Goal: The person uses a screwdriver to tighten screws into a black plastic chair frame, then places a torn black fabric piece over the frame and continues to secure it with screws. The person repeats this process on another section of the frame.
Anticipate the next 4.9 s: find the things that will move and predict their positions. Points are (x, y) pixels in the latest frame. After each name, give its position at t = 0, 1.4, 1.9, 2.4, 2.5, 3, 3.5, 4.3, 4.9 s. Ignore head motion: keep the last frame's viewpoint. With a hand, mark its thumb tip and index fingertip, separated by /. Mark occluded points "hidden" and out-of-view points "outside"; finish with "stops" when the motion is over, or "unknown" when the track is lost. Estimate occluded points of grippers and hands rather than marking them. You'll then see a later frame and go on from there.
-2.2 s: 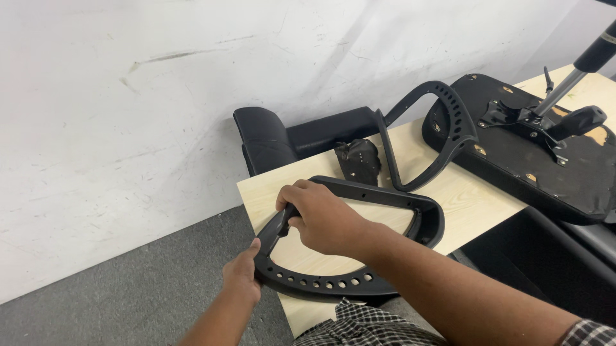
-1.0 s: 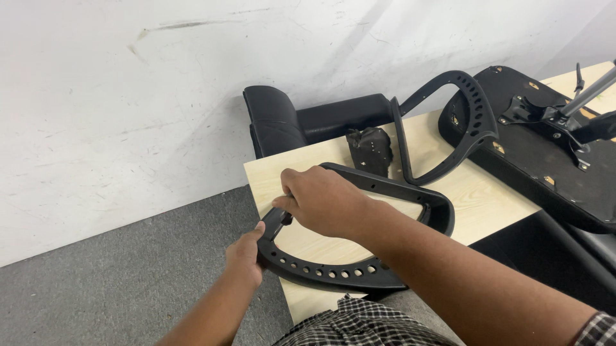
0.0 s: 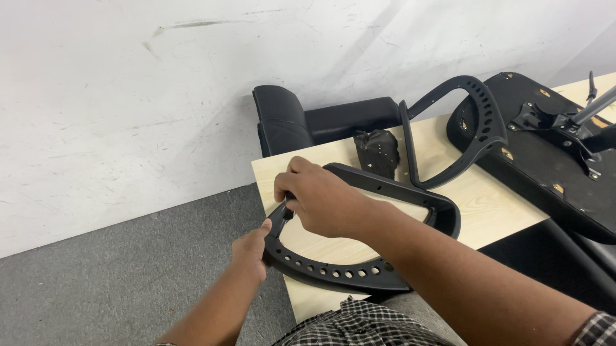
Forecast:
black-handled screwdriver: (290, 206) (351, 226) (350, 232) (349, 238) stops
left hand: (268, 221)/(271, 231) (281, 241)/(274, 241) (273, 234)/(276, 235) (272, 246)/(273, 245) (271, 250)/(271, 248) (270, 247)/(271, 244) (270, 254)/(269, 247) (267, 248)/(269, 243) (272, 249)/(271, 246)
right hand: (288, 208)/(285, 201) (370, 224)/(369, 221) (371, 233)/(370, 232) (370, 237)/(369, 239) stops

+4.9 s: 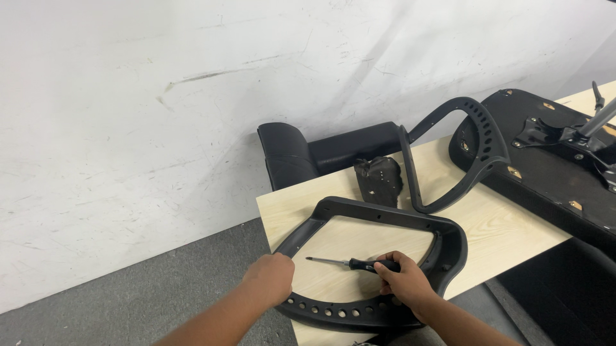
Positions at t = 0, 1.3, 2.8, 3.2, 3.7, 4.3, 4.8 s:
black-handled screwdriver: (354, 263) (354, 263) (355, 262) (358, 255) (323, 248) (312, 258) (314, 257)
left hand: (281, 282)/(281, 279) (283, 283)/(289, 278) (276, 285)/(277, 281) (278, 274)/(266, 258) (269, 260)/(274, 268) (266, 255)/(275, 274) (269, 254)/(276, 273)
right hand: (376, 265)/(377, 266) (374, 263)/(375, 265) (377, 264)/(379, 265) (376, 249)/(378, 251) (337, 241)/(344, 233) (322, 253)/(328, 242) (319, 245)/(341, 246)

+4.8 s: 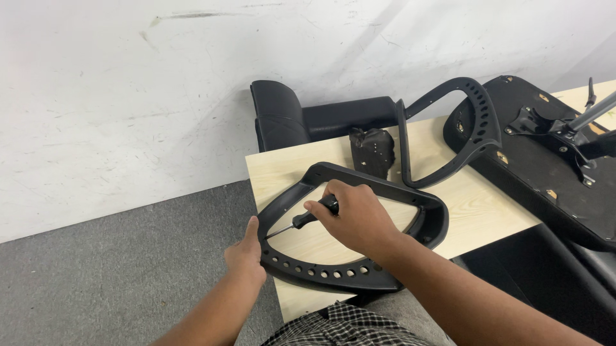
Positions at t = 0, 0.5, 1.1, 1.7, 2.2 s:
black-handled screwdriver: (302, 220) (295, 213) (288, 206) (288, 211) (300, 212)
right hand: (308, 208)/(329, 212) (309, 216)/(300, 205) (300, 203)/(288, 192) (296, 197)/(313, 202) (307, 200)/(311, 198)

